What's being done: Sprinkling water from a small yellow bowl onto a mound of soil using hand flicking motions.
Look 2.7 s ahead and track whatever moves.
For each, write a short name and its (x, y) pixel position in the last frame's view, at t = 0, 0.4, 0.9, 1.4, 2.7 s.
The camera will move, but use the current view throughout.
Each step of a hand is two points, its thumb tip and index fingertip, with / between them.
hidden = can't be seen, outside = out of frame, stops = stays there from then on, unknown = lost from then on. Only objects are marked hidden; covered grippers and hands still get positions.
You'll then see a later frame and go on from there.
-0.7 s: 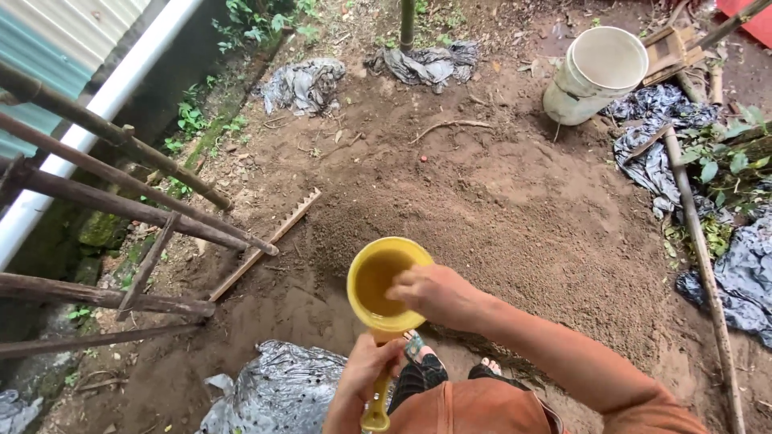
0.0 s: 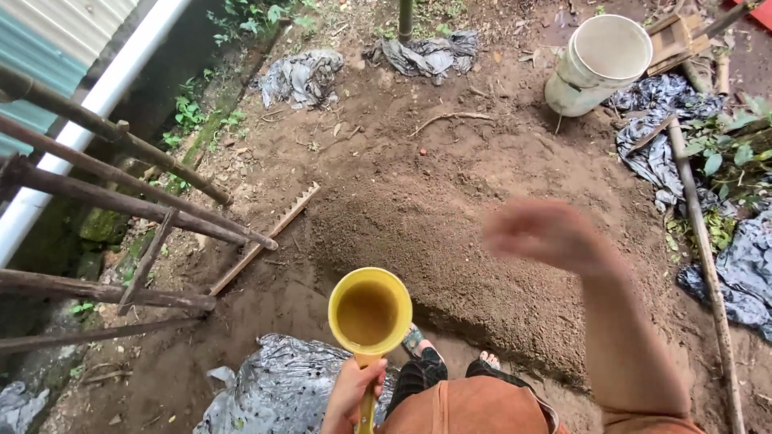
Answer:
yellow plastic dipper with handle: (369, 311) (402, 304) (415, 321) (439, 345) (456, 361)
left hand: (388, 362)/(384, 370) (415, 359)/(407, 365) (441, 375)/(434, 382) (470, 406)/(461, 408) (477, 421)/(467, 425)
right hand: (523, 251)/(501, 242) (407, 312)/(412, 316) (423, 325)/(410, 322) (455, 379)/(445, 360) (461, 375)/(458, 370)

